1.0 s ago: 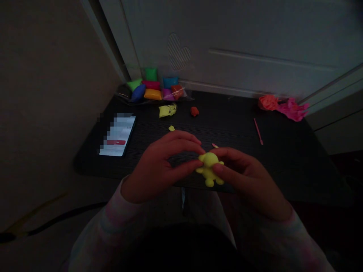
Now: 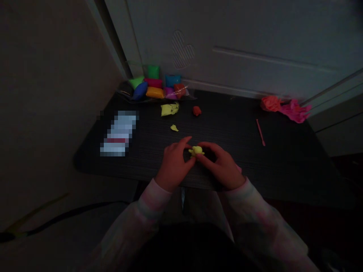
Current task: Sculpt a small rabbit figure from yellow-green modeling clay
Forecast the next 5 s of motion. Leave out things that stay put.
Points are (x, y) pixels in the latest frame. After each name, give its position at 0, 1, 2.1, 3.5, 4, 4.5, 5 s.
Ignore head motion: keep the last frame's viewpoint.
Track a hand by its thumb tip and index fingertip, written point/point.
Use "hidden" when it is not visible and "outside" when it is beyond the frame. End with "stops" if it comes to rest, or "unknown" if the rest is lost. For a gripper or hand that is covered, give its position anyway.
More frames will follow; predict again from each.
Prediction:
yellow-green clay animal figure: (197, 152) (198, 154) (198, 153) (211, 163) (213, 165) (217, 176) (219, 180)
small yellow-green clay ear piece: hidden (217, 147) (214, 151) (221, 156) (223, 159) hidden hidden
pink plastic clay knife: hidden (225, 153) (233, 143) stops
left hand: (195, 157)/(191, 138) (197, 158)/(195, 143) (199, 158)/(195, 138) (218, 171)/(212, 156) (221, 172)/(214, 158) (226, 184)/(220, 166) (228, 191)/(224, 173)
right hand: (197, 155)/(197, 146) (227, 161)/(228, 156) (222, 154)/(222, 152) (222, 158)/(219, 158) (227, 161)/(222, 158) (238, 184)/(229, 165) (240, 189)/(230, 176)

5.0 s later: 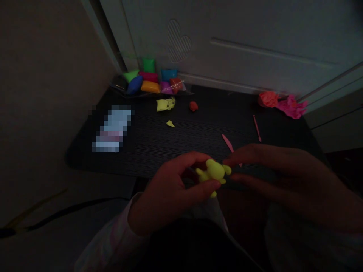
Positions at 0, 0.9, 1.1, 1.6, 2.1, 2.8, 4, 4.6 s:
yellow-green clay animal figure: (213, 174) (217, 179) (218, 179) (219, 181) (215, 172) (215, 173) (212, 172) (192, 147)
left hand: (222, 185)/(219, 168) (227, 191)/(224, 171) (227, 191)/(223, 169) (228, 196)/(226, 175) (219, 184)/(217, 165) (216, 183)/(218, 165) (218, 184)/(213, 164) (196, 151)/(188, 144)
right hand: (234, 183)/(223, 170) (232, 185)/(224, 174) (233, 188)/(225, 172) (236, 190)/(229, 179) (231, 176)/(228, 170) (229, 174)/(228, 170) (227, 171)/(224, 169) (192, 159)/(194, 149)

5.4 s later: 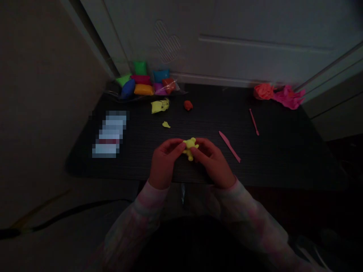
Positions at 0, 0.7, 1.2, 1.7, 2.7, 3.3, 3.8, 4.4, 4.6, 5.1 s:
left hand: (185, 144)/(182, 141) (186, 146)/(187, 140) (189, 146)/(188, 145) (188, 147)/(188, 145) (191, 148)/(187, 138) (190, 148)/(183, 135) (189, 151)/(182, 134) (189, 156)/(183, 134) (189, 156)/(181, 133) (186, 151)/(178, 134)
right hand: (190, 150)/(190, 143) (189, 153)/(189, 148) (189, 155)/(189, 150) (189, 155)/(189, 152) (192, 152)/(192, 141) (193, 152)/(200, 138) (193, 152)/(199, 138) (192, 153)/(197, 139) stops

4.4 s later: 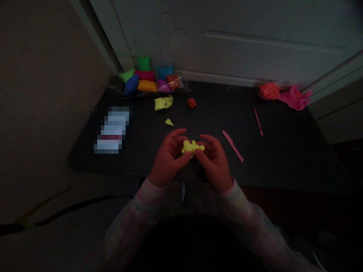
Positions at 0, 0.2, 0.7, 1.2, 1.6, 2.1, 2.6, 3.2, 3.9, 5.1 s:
yellow-green clay animal figure: (192, 147) (192, 147) (190, 146) (189, 145) (189, 144) (190, 143) (198, 139) (201, 121) (210, 117) (210, 117)
red clay lump: (192, 103) (192, 103) (192, 103) (192, 103) (192, 103) (192, 103) (192, 103) (192, 103) (192, 103) (187, 108)
left hand: (192, 154)/(186, 131) (192, 154)/(184, 131) (189, 149)/(182, 132) (189, 149)/(178, 128) (189, 148)/(178, 128) (189, 147)/(179, 130) (184, 144)/(176, 130) (181, 143)/(176, 132) (179, 142)/(175, 131) (195, 110)/(194, 108)
right hand: (195, 151)/(200, 138) (195, 152)/(200, 138) (192, 152)/(198, 137) (191, 152)/(196, 137) (191, 151)/(196, 137) (190, 151)/(195, 138) (196, 144)/(199, 136) (199, 127)/(200, 119) (224, 112)/(224, 105) (240, 143)/(235, 139)

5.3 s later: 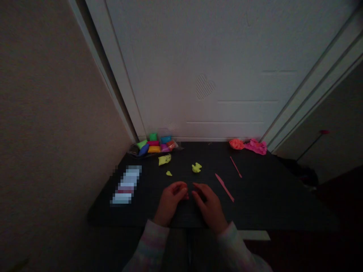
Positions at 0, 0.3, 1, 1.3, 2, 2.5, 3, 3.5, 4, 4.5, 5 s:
red clay lump: (185, 193) (188, 199) (184, 190) (178, 164) (180, 165) stops
left hand: (187, 188)/(187, 186) (191, 196)/(191, 194) (185, 190)/(184, 188) (178, 167)/(182, 162) (186, 165)/(186, 156) (186, 178)/(188, 172) (196, 192)/(197, 190) (194, 190)/(192, 188) (195, 191)/(189, 185) stops
right hand: (195, 194)/(192, 187) (189, 197)/(187, 192) (215, 185)/(213, 181) (199, 189)/(201, 192) (196, 190)/(200, 194) (204, 186)/(201, 193) (195, 194)/(196, 189) (196, 193)/(194, 192) (195, 195)/(193, 194) (209, 186)/(211, 189) (206, 189)/(208, 186)

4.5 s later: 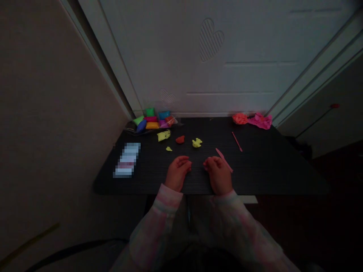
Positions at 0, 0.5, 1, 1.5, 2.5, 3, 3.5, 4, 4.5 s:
left hand: (192, 162)/(188, 158) (192, 162)/(188, 159) (192, 162)/(188, 159) (193, 162)/(189, 159) (193, 163)/(189, 159) (193, 163)/(189, 160) (193, 163)/(189, 159) (192, 159)/(188, 153) (190, 154)/(193, 147)
right hand: (208, 158)/(210, 161) (205, 161)/(208, 158) (207, 159)/(206, 156) (213, 164)/(212, 163) (251, 185)/(247, 188) (251, 183)/(242, 185) (249, 182)/(244, 186) (234, 173)/(230, 174) (208, 165)/(209, 164)

